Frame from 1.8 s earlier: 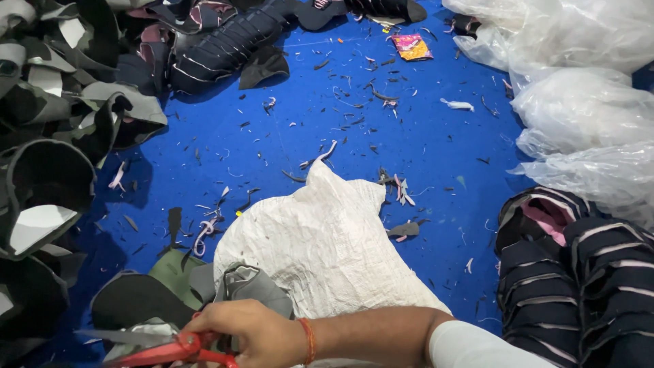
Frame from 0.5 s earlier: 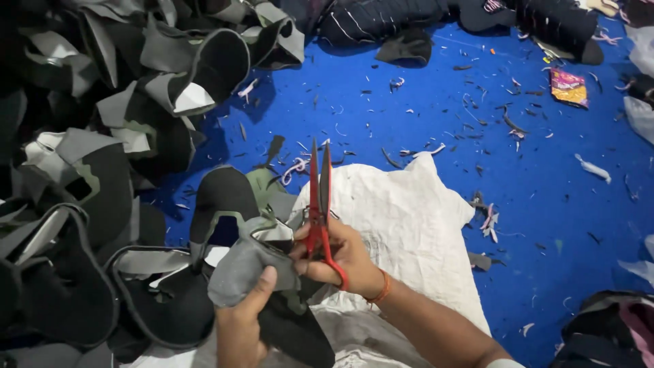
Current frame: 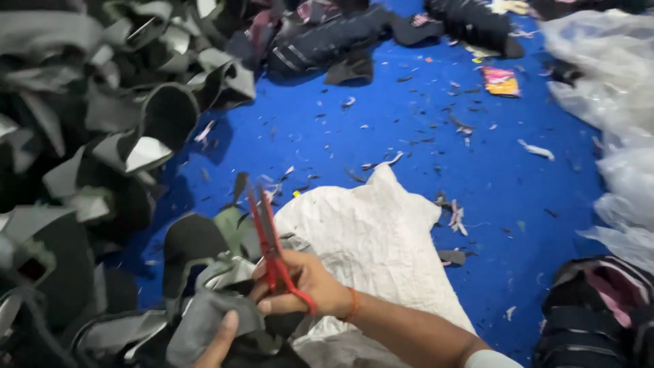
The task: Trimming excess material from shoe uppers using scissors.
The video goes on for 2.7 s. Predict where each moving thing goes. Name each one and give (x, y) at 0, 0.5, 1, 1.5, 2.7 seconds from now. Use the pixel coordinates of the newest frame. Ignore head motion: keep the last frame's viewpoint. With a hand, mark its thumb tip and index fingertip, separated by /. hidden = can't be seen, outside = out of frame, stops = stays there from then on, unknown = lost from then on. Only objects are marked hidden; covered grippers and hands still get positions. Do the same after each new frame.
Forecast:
red-handled scissors: (273, 256) (254, 268) (255, 268) (271, 258) (255, 334)
black and grey shoe upper: (220, 322) (210, 292) (213, 300) (210, 320) (186, 318)
left hand: (230, 317)/(233, 300) (242, 313)/(232, 285) (234, 318)/(230, 299) unknown
right hand: (264, 310)/(255, 278) (253, 319)/(248, 294) (251, 316)/(248, 293) (274, 308)/(258, 277) (303, 341)/outside

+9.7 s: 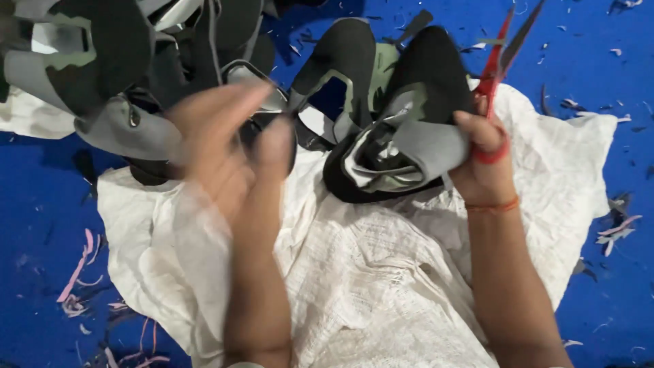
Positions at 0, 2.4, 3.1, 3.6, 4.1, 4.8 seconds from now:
red-handled scissors: (490, 82) (537, 118) (527, 105) (531, 134) (456, 151) (431, 159)
black and grey shoe upper: (404, 128) (399, 138) (386, 149) (364, 124) (344, 102) (277, 48)
left hand: (288, 158)/(263, 106) (350, 151)/(357, 168) (365, 225)/(367, 165) unknown
right hand: (454, 117)/(450, 89) (492, 159)/(499, 124) (467, 143)/(485, 112) (484, 154)/(522, 124) (423, 187)/(441, 146) (444, 209)/(397, 168)

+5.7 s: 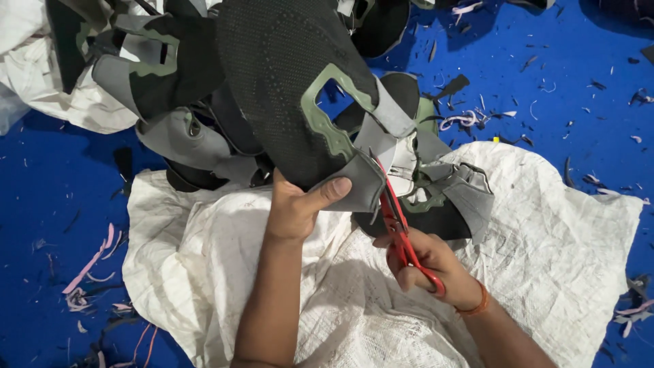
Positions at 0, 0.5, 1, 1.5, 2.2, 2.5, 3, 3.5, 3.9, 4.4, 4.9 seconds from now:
red-handled scissors: (399, 230) (468, 171) (512, 163) (515, 176) (553, 191) (579, 208) (540, 211) (564, 216) outside outside (614, 205)
black and grey shoe upper: (307, 102) (406, 146) (457, 151) (441, 162) (412, 219) (426, 204) (427, 200) (450, 195) hidden hidden hidden
black and grey shoe upper: (445, 204) (445, 204) (445, 204) (445, 204) (445, 204) (445, 204) (445, 204) (445, 204) (445, 204) (445, 204) (384, 155)
left hand: (345, 183)/(334, 149) (408, 207)/(409, 185) (412, 229)/(383, 186) (337, 228)/(330, 208) (423, 210)/(421, 184) (417, 203)/(418, 168) (394, 240)/(400, 195) (431, 215)/(425, 179) (529, 175)/(505, 166) (499, 227)/(524, 179) (382, 175)/(380, 171)
right hand: (402, 283)/(380, 246) (437, 199)/(441, 176) (473, 184)/(483, 175) (481, 181)/(490, 170) (471, 203)/(510, 187) (497, 206)/(552, 187) (485, 227)/(504, 199) (506, 241)/(527, 206) outside (653, 219)/outside (568, 202)/(587, 183)

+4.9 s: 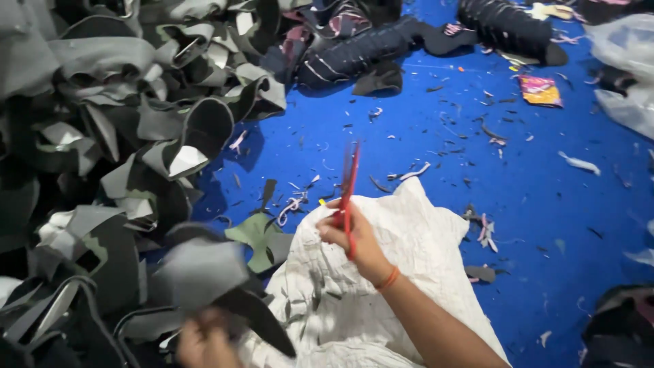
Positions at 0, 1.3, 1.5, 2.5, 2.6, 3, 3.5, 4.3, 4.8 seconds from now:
red-handled scissors: (346, 210) (346, 326) (344, 321) (353, 295) (353, 295) (355, 300) (351, 303) (341, 301) (334, 295)
black and grey shoe upper: (220, 286) (292, 278) (296, 279) (311, 281) (312, 279) (320, 277) (314, 280) (321, 280) (321, 281)
left hand: (218, 310)/(218, 306) (292, 287)/(286, 287) (298, 288)/(292, 287) (270, 282)/(268, 280) (285, 276)/(278, 269) (310, 264)/(291, 248) (294, 274)/(289, 274) (302, 279)/(300, 280) (305, 280)/(305, 287)
right hand: (324, 229)/(328, 207) (361, 352)/(353, 347) (350, 342)/(350, 341) (357, 308)/(354, 312) (356, 309)/(354, 313) (354, 321)/(355, 320) (352, 327)/(351, 321) (345, 310)/(350, 319) (354, 286)/(347, 314)

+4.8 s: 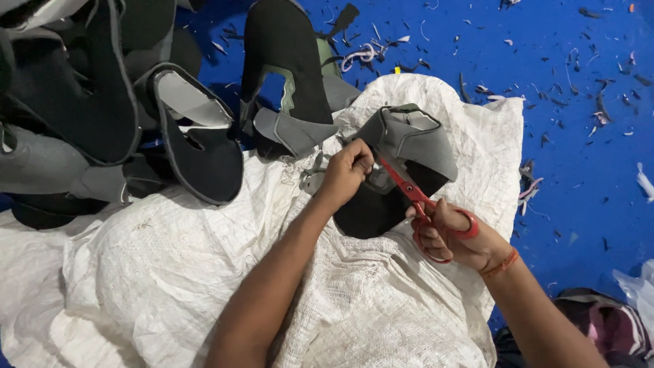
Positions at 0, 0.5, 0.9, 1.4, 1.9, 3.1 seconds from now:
red-handled scissors: (412, 192) (437, 187) (446, 188) (420, 211) (400, 213) (386, 210)
black and grey shoe upper: (395, 169) (383, 166) (396, 160) (367, 131) (427, 128) (384, 149)
left hand: (373, 156)/(368, 163) (365, 138)/(351, 129) (376, 135)/(388, 139) (307, 123)/(361, 124) (307, 134)/(360, 98) (287, 127)/(336, 115)
right hand: (443, 199)/(411, 217) (430, 222)/(412, 198) (416, 215)/(421, 186) (509, 258)/(380, 234) (480, 248)/(369, 242) (441, 257)/(372, 256)

